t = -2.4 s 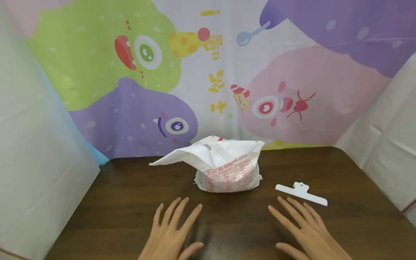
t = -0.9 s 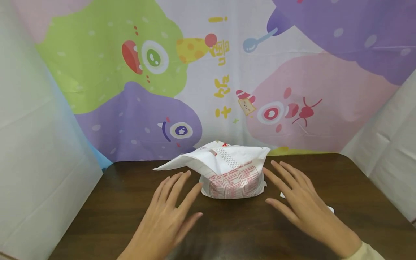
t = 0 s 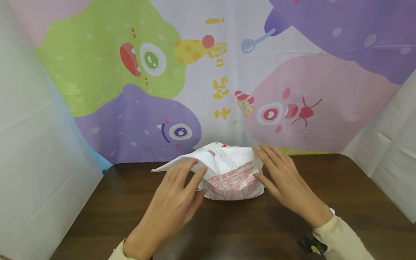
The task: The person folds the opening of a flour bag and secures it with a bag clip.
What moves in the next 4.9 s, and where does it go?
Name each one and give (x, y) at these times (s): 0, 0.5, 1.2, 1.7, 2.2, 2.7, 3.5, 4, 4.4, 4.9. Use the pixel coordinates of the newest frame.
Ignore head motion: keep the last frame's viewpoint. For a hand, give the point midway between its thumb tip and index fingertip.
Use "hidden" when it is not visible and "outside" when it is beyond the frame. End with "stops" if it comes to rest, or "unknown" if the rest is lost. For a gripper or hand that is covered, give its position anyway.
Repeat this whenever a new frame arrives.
left hand: (203, 177) (205, 163) (213, 157) (212, 157) (212, 157) (211, 156) (205, 153) (208, 156) (209, 158) (211, 155)
right hand: (250, 162) (249, 158) (254, 155) (255, 154) (256, 153) (257, 155) stops

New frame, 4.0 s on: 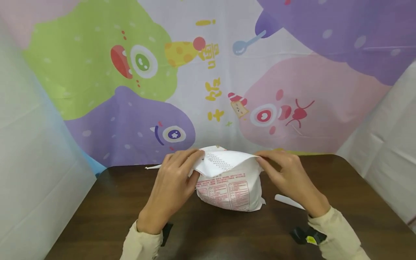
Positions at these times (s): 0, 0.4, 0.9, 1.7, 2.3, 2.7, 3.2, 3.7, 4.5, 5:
white flour bag with red print: (228, 180) (228, 180) (227, 180) (226, 180) (226, 178) (225, 176) (224, 175) (223, 172) (224, 169) (224, 168)
left hand: (200, 159) (201, 161) (203, 157) (203, 152) (205, 149) (205, 146) (201, 147) (203, 141) (213, 130) (218, 130)
right hand: (252, 157) (251, 158) (252, 158) (252, 157) (252, 158) (252, 159) (251, 159) (253, 160) (258, 158) (247, 145)

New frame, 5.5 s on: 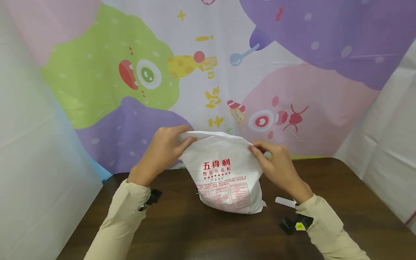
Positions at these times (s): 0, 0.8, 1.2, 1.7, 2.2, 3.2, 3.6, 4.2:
left hand: (194, 137) (166, 143) (170, 136) (173, 132) (177, 131) (200, 130) stops
right hand: (245, 149) (247, 149) (253, 150) (258, 149) (256, 149) (257, 156) stops

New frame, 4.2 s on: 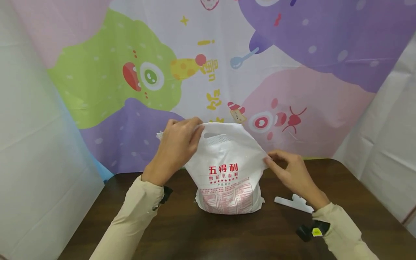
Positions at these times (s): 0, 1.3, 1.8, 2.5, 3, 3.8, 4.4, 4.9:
left hand: (201, 129) (218, 131) (220, 140) (224, 142) (228, 140) (224, 135) (222, 136) (221, 138)
right hand: (259, 158) (249, 155) (250, 155) (253, 158) (254, 159) (256, 160) stops

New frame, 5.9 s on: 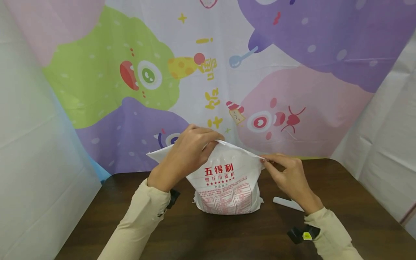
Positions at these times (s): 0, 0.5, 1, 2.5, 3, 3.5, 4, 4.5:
left hand: (218, 141) (217, 143) (215, 146) (210, 152) (207, 152) (204, 153) stops
right hand: (257, 159) (257, 160) (258, 162) (259, 164) (258, 165) (259, 166) (258, 168) (247, 159)

